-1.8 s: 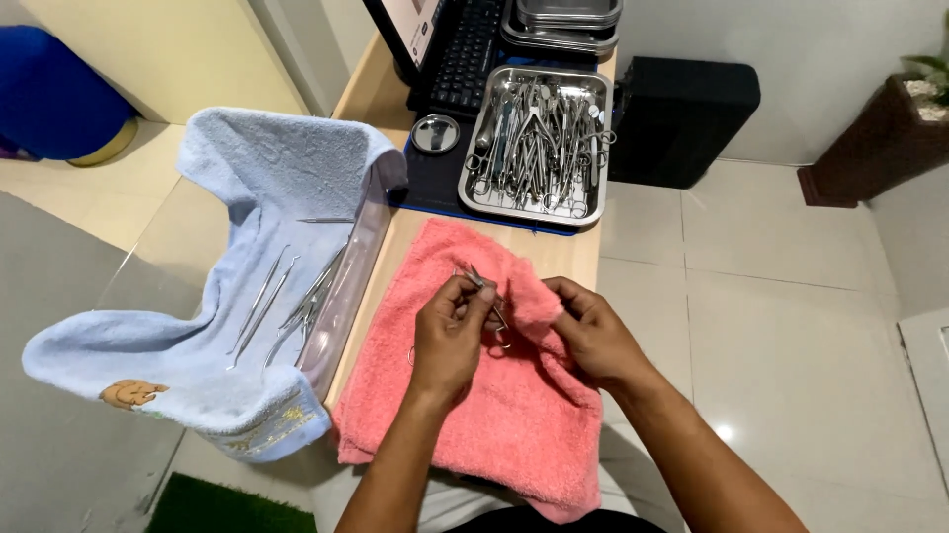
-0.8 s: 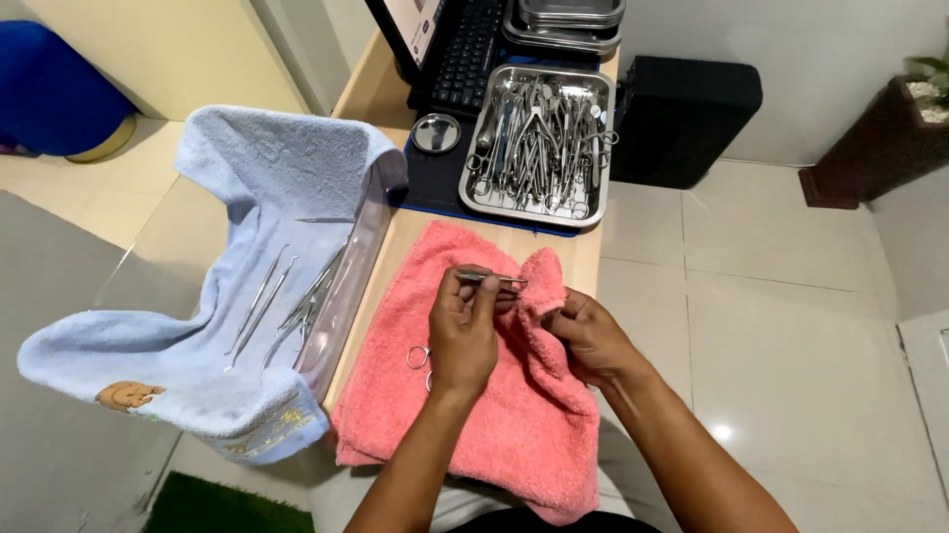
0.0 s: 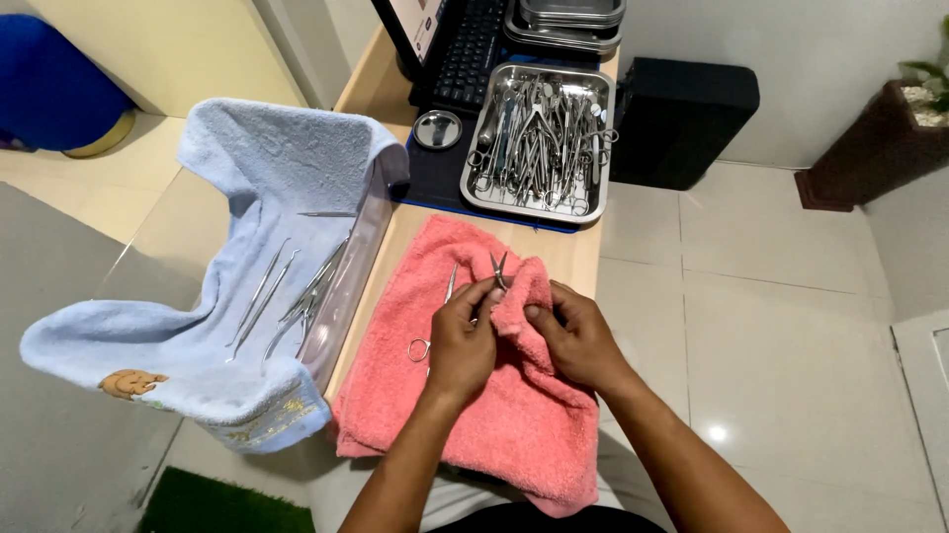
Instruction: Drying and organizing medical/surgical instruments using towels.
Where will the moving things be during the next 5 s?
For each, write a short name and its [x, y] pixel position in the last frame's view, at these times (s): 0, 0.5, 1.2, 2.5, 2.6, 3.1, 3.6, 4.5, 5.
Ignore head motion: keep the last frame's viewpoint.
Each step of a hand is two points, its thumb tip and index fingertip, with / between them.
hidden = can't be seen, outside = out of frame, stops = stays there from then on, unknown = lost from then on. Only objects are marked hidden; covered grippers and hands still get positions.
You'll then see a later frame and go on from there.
pink towel: [482, 382] [480, 383] [489, 368] [482, 355] stops
larger steel scissors: hidden hidden hidden [453, 341] [453, 341] [446, 357] [503, 337] [513, 313] [497, 316]
left hand: [499, 293]/[507, 279] [503, 323]/[509, 280] [497, 310]/[494, 286] [435, 290]/[434, 293] [429, 289]/[431, 289] [430, 298]/[429, 294] [506, 366]/[501, 341] [511, 347]/[512, 314] [496, 327]/[503, 327]
right hand: [526, 310]/[515, 292] [533, 305]/[521, 295] [673, 264]/[640, 253] [499, 137]/[506, 139] [494, 135]/[501, 137] [470, 336]/[462, 326] [529, 329]/[516, 314] [547, 346]/[537, 343] [582, 305]/[578, 294]

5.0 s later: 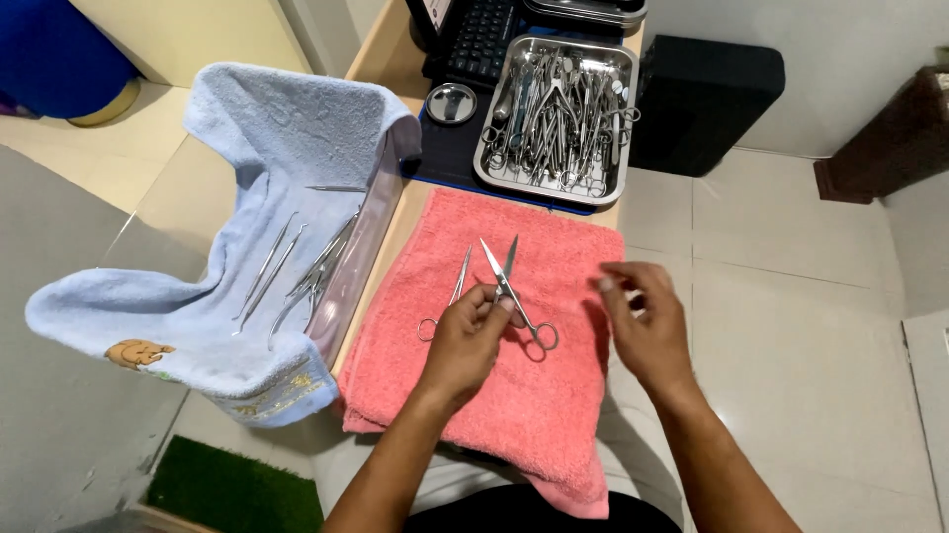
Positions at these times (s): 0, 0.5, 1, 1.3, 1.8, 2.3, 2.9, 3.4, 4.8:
larger steel scissors: [510, 293] [520, 300] [533, 326] [537, 308] [544, 311] [533, 338] [521, 335] [513, 273] [500, 258]
left hand: [509, 305]/[516, 305] [517, 302]/[522, 304] [527, 316]/[531, 320] [530, 307]/[536, 309] [539, 313]/[537, 317] [517, 317]/[506, 322] [511, 317]/[499, 322] [511, 282]/[516, 276] [487, 245]/[498, 248]
right hand: [598, 285]/[594, 274] [620, 264]/[610, 252] [567, 294]/[547, 261] [617, 257]/[590, 245] [575, 267]/[570, 252] [539, 314]/[526, 278] [542, 311]/[525, 276] [550, 300]/[530, 286] [608, 260]/[576, 251]

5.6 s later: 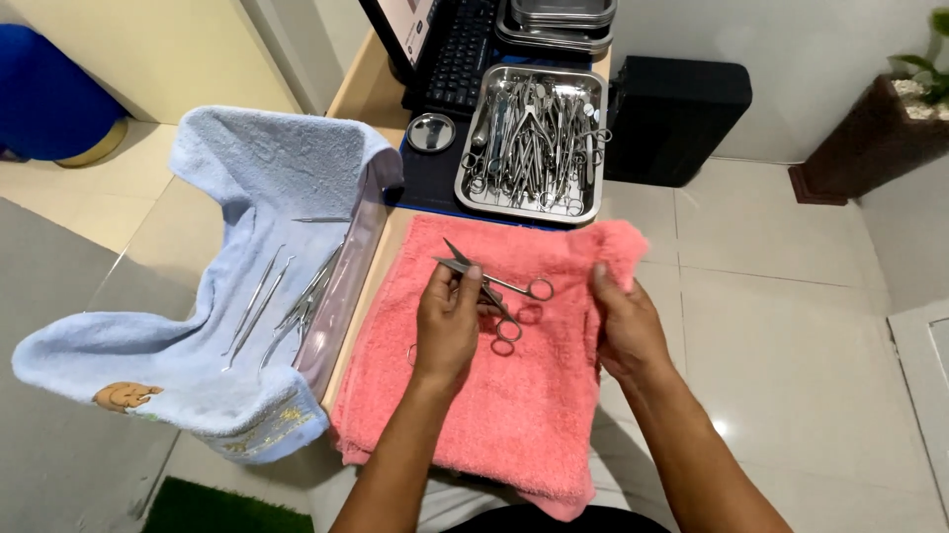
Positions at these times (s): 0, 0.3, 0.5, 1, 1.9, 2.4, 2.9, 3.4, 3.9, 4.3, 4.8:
larger steel scissors: [489, 286] [470, 275] [478, 285] [495, 298] [505, 283] [497, 299] [513, 291] [547, 195] [575, 155] hidden hidden
left hand: [476, 269]/[481, 275] [484, 272]/[487, 279] [476, 274]/[476, 282] [507, 296]/[507, 299] [491, 281]/[492, 282] [493, 289]/[492, 292] [518, 321]/[512, 283] [459, 309]/[450, 285] [460, 312]/[447, 296] [433, 300]/[431, 296] [443, 357]/[428, 328]
right hand: [590, 272]/[570, 271] [534, 327]/[526, 295] [556, 310]/[548, 277] [539, 330]/[526, 298] [559, 322]/[539, 308] [578, 293]/[592, 256] [541, 327]/[536, 327] [566, 207]/[563, 211] [577, 153]/[582, 155] [568, 156]/[574, 156] [582, 279]/[605, 261]

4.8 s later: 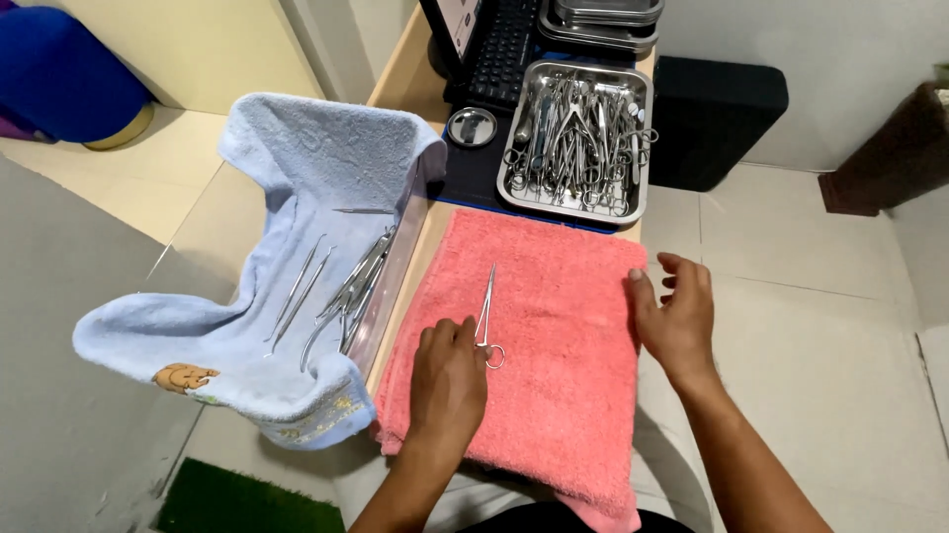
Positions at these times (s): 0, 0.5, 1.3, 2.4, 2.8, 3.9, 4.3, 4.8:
slim steel hemostat forceps: [486, 314] [486, 325] [540, 296] [538, 306] [528, 299] [532, 295] [553, 323] [594, 366]
left hand: [486, 350]/[471, 320] [477, 350]/[470, 319] [523, 336]/[529, 297] [542, 320]/[542, 295] [527, 311]/[528, 287] [523, 305]/[528, 294] [542, 314]/[544, 321] [573, 332]/[568, 330]
right hand: [627, 276]/[650, 259] [562, 336]/[566, 322] [560, 338]/[547, 326] [550, 341]/[558, 318] [544, 348]/[553, 310] [559, 351]/[574, 303] [630, 280]/[617, 295] [581, 321]/[596, 271]

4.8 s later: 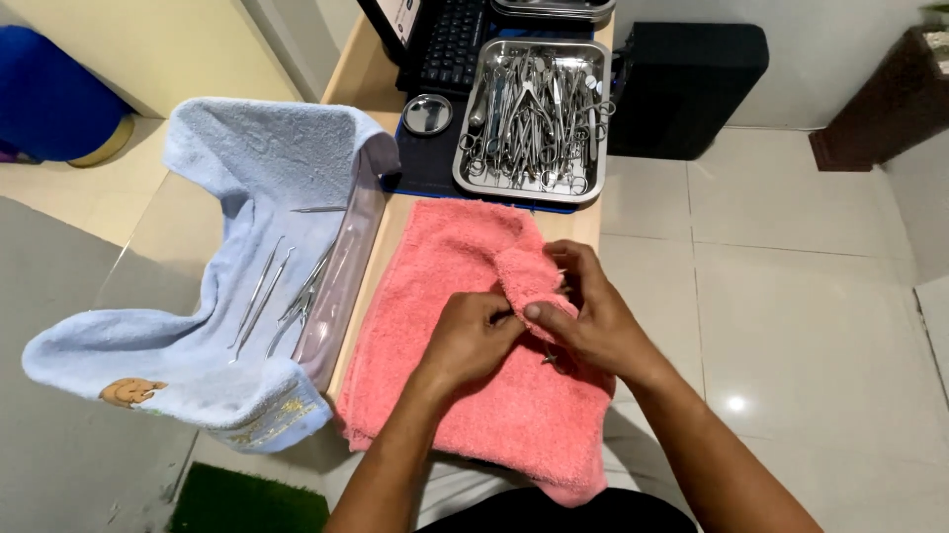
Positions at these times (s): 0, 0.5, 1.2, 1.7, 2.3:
slim steel hemostat forceps: [543, 348] [523, 331] [504, 296] [484, 275] [486, 271]
left hand: [526, 314]/[525, 312] [517, 327]/[513, 329] [500, 293]/[503, 301] [494, 279]/[495, 291] [483, 264]/[488, 279]
right hand: [530, 303]/[545, 251] [565, 266]/[556, 244] [568, 268]/[554, 254] [528, 322]/[513, 287] [541, 299]/[541, 254]

